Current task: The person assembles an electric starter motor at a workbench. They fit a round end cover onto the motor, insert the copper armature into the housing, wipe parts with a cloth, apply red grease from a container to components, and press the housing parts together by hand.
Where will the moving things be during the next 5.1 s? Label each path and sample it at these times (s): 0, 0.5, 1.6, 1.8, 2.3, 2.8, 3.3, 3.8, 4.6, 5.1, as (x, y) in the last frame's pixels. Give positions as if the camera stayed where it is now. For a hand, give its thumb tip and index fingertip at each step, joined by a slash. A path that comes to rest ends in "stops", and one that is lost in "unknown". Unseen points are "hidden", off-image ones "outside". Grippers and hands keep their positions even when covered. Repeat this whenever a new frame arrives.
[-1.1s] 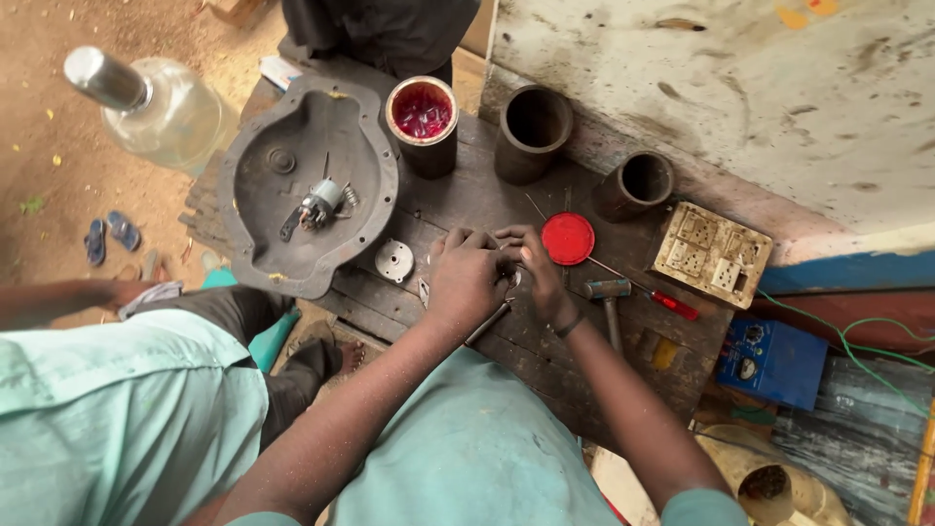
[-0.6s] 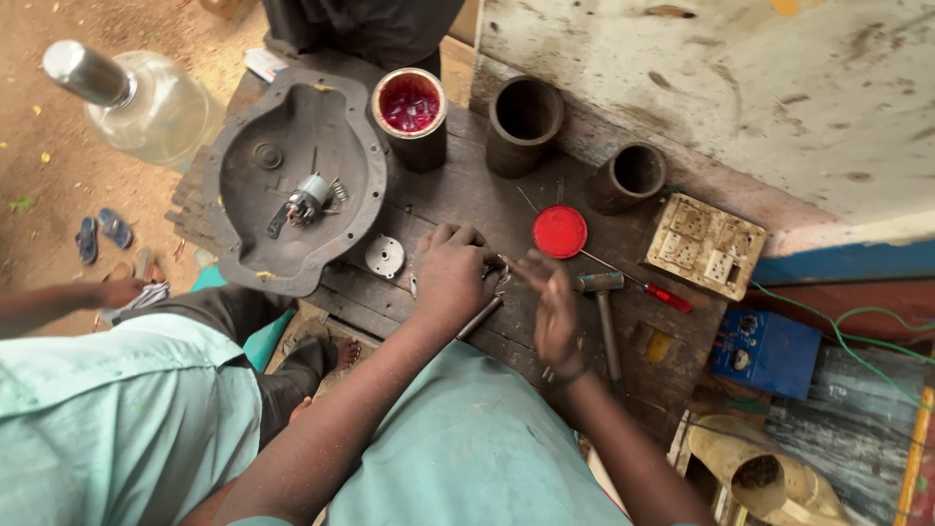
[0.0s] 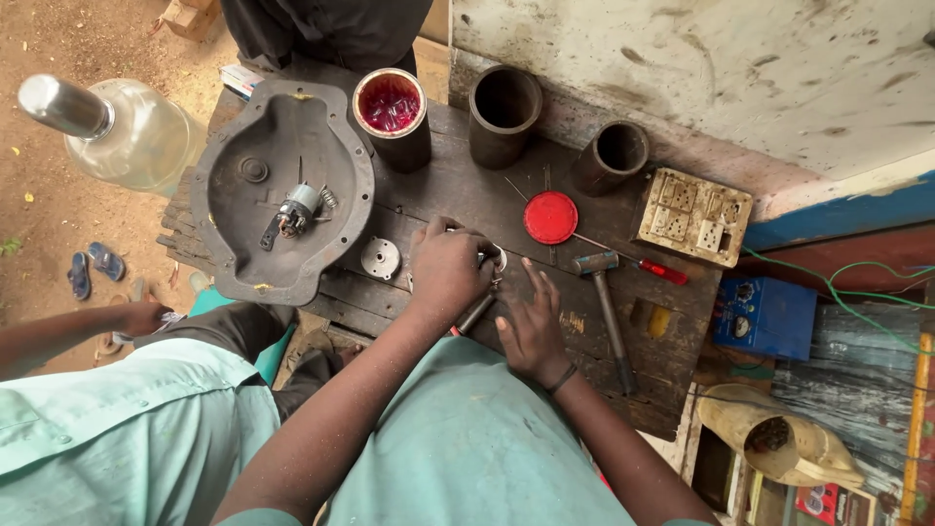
right hand: (506, 316)/(507, 279) (517, 270)/(521, 234) (506, 323)/(529, 259) (517, 293)/(546, 245) (514, 221)/(491, 192) (538, 241)/(520, 203) (514, 297)/(547, 249) (513, 217)/(476, 197) (535, 300)/(541, 248) (613, 333)/(588, 328)

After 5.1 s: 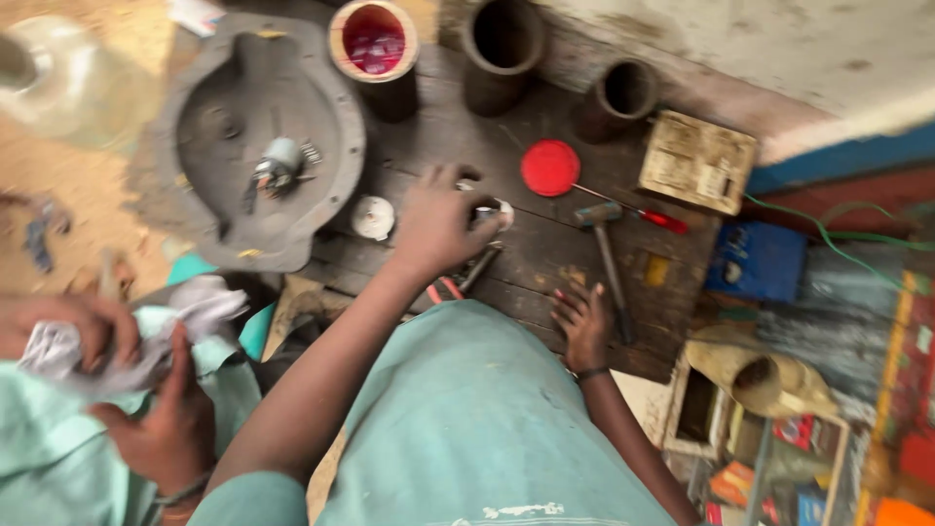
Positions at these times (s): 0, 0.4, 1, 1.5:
starter motor housing with copper armature: (462, 219) (436, 217) stops
left hand: (501, 222)/(491, 206) (372, 252)/(366, 235) (16, 456)/(64, 387) outside
right hand: (600, 288)/(572, 285) (547, 286)/(532, 288) (469, 305)/(465, 305) (479, 322)/(472, 323)

